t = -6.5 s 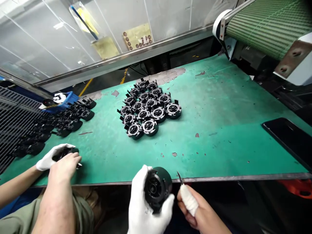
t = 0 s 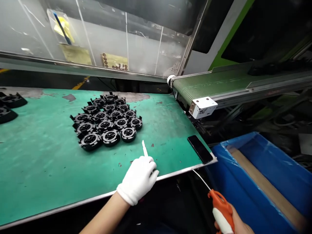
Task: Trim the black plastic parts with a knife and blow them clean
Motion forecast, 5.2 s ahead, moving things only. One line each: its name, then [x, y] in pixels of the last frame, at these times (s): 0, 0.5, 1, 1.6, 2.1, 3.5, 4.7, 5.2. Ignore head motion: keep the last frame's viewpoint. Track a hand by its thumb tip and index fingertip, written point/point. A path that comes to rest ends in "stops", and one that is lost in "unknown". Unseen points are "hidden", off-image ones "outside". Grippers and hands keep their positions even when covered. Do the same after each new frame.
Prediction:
white-handled trimming knife: [145, 151] [136, 154] [140, 165] [140, 165] [140, 165] [140, 165] hidden hidden
orange air blow gun: hidden hidden hidden [139, 122] [106, 130] [138, 111] [121, 96] [89, 105]
left hand: [156, 171]/[153, 174] [141, 168]/[139, 174] [101, 160]/[101, 155] [65, 141]/[65, 137] [59, 126]/[64, 122] [62, 127]/[67, 121] [59, 105]/[77, 106] [59, 106]/[78, 107]

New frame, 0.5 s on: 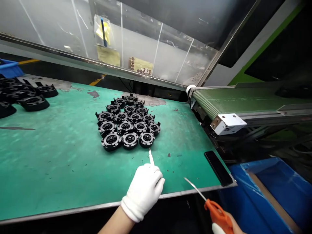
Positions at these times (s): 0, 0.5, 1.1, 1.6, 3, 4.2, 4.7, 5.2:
white-handled trimming knife: [152, 159] [155, 172] [155, 172] [155, 172] [155, 172] hidden hidden hidden
orange air blow gun: hidden hidden [167, 129] [137, 133] [166, 117] [147, 99] [119, 104] [155, 101]
left hand: [162, 178]/[160, 183] [129, 163]/[129, 157] [95, 136]/[93, 132] [91, 121]/[93, 117] [92, 122]/[95, 116] [91, 100]/[103, 103] stops

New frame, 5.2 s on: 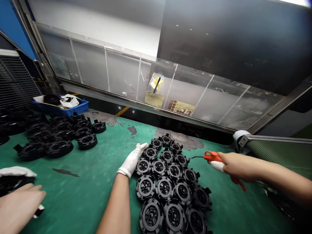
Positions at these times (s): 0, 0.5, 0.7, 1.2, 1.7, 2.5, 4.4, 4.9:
orange air blow gun: [214, 158] [179, 136] [184, 133] [197, 143] [191, 132] [176, 139] hidden outside
round black plastic part: [166, 140] [166, 140] [166, 140] [145, 124] [164, 140] [165, 140] [174, 142] [174, 142]
right hand: [212, 162]/[213, 162] [180, 144]/[181, 144] [182, 139]/[184, 142] [194, 147]/[191, 146] [190, 136]/[190, 138] [177, 143]/[180, 145] unknown

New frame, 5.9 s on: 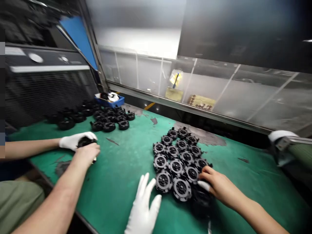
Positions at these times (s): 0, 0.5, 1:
round black plastic part: [201, 200] [199, 203] [231, 206]
round black plastic part: [193, 173] [192, 171] [226, 176]
right hand: [201, 181]/[198, 181] [201, 187]/[195, 179] [243, 198]/[231, 191]

